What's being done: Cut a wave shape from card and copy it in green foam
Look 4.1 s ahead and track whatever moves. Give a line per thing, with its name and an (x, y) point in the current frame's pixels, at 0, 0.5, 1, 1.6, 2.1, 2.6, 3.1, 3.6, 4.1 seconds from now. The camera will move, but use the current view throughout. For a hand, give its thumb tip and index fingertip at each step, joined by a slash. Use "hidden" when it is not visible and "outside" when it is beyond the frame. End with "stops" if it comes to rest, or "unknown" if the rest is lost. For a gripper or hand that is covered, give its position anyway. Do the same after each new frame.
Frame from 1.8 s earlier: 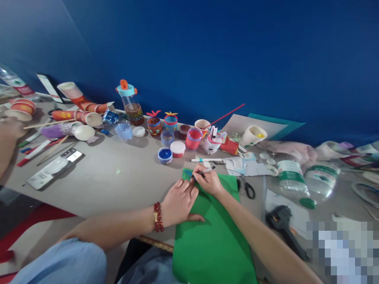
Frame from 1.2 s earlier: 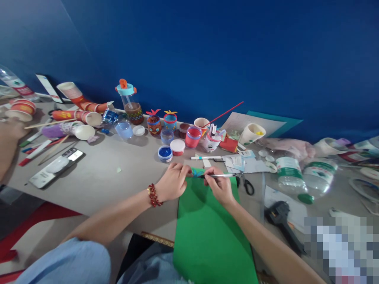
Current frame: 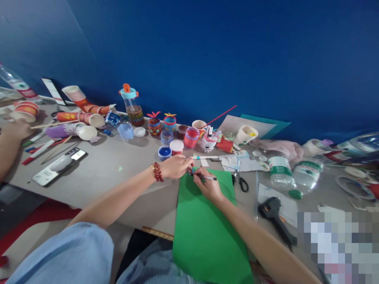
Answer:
black and white pen: (206, 177) (202, 176) (202, 176) (204, 176) (206, 174) (207, 174) (209, 173) (211, 172) (214, 171)
right hand: (196, 176)/(195, 177) (194, 175)/(192, 176) (195, 176)/(194, 177) (196, 176)/(195, 178) (197, 175)/(196, 178) (197, 175)/(196, 178) (199, 174)/(198, 178) (202, 173)/(202, 178) (205, 173)/(205, 178)

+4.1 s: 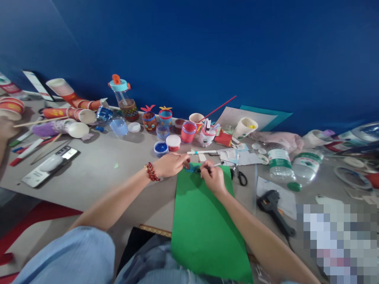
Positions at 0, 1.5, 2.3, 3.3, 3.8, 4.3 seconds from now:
black and white pen: (212, 166) (219, 178) (221, 180) (222, 179) (222, 179) (224, 178)
left hand: (182, 164)/(190, 163) (192, 176)/(189, 167) (192, 193)/(194, 174) (189, 177)/(194, 169) (191, 170)/(194, 171) (199, 160)/(201, 161)
right hand: (203, 169)/(203, 173) (226, 172)/(218, 165) (220, 176)/(213, 169) (220, 175)/(214, 169) (221, 175)/(214, 169) (223, 174)/(217, 167)

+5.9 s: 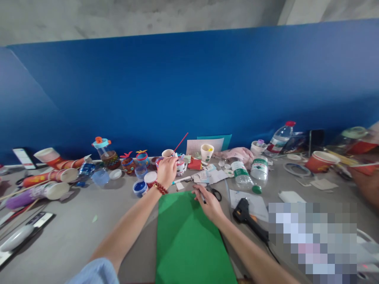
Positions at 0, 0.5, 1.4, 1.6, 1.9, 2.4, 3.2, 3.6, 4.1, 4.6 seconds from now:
green foam sheet: (189, 241) (189, 241) (189, 241) (189, 241) (189, 241) (189, 241) (181, 251) (180, 247) stops
black and white pen: (201, 196) (193, 199) (185, 174) hidden hidden hidden hidden (175, 179) stops
left hand: (176, 163)/(179, 160) (184, 264)/(191, 230) unknown
right hand: (197, 192)/(193, 189) (197, 196)/(191, 187) (192, 171)/(192, 170) (190, 172)/(191, 170) (186, 188)/(186, 183) (185, 198)/(181, 193) (184, 192)/(181, 189) (199, 182)/(197, 180) (210, 195)/(213, 194) (212, 198)/(217, 199)

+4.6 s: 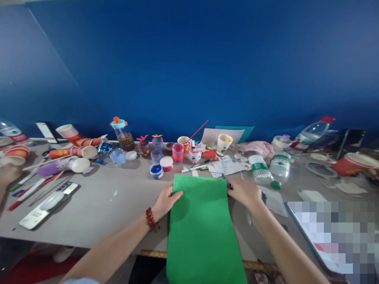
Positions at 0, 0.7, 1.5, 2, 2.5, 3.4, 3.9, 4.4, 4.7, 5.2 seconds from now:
green foam sheet: (202, 229) (201, 231) (195, 230) (184, 234) (176, 236) (181, 230) stops
black-handled scissors: (229, 185) (236, 184) (224, 177) (209, 180) (204, 187) (230, 207) (233, 217) stops
left hand: (185, 192)/(186, 190) (184, 191)/(185, 186) (184, 189)/(184, 176) (187, 186)/(187, 184) (187, 183)/(186, 185) (186, 192)/(190, 182) (187, 194)/(191, 182) (187, 195)/(189, 185) stops
right hand: (228, 188)/(232, 189) (241, 189)/(244, 191) (218, 181)/(221, 176) (203, 186)/(209, 180) (200, 194)/(205, 188) (227, 212)/(234, 212) (232, 225)/(242, 223) (230, 227)/(242, 224) stops

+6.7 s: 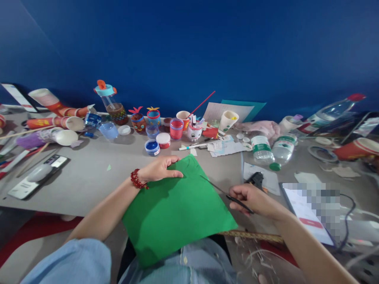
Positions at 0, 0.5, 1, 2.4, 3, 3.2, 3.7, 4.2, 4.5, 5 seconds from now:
green foam sheet: (177, 210) (178, 212) (178, 214) (180, 220) (180, 221) (180, 221) (181, 222) (182, 219) (190, 211) (197, 201)
black-handled scissors: (229, 196) (229, 198) (230, 199) (238, 204) (238, 203) (239, 203) (238, 202) (233, 199) (232, 188) hidden
right hand: (226, 204)/(240, 203) (227, 205)/(242, 204) (229, 209)/(243, 206) (237, 215)/(254, 209) (240, 214)/(254, 208) (241, 213)/(253, 208) (241, 212)/(254, 204) (238, 213)/(247, 204) (240, 200)/(228, 198) (232, 185)/(218, 175)

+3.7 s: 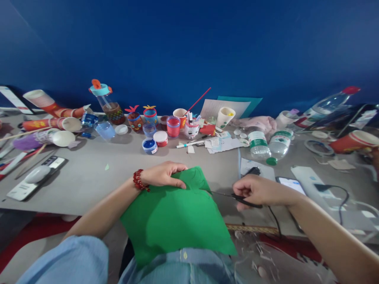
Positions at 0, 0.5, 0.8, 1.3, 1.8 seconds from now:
green foam sheet: (178, 218) (179, 214) (186, 206) (193, 196) (189, 196)
black-handled scissors: (235, 196) (229, 194) (228, 183) hidden hidden
left hand: (187, 188)/(190, 180) (185, 177)/(189, 170) (183, 163)/(188, 160) (179, 151)/(183, 145) (181, 157)/(184, 152)
right hand: (237, 206)/(250, 198) (234, 207)/(243, 198) (235, 194)/(225, 193) (228, 181)/(215, 171) (232, 186)/(212, 174)

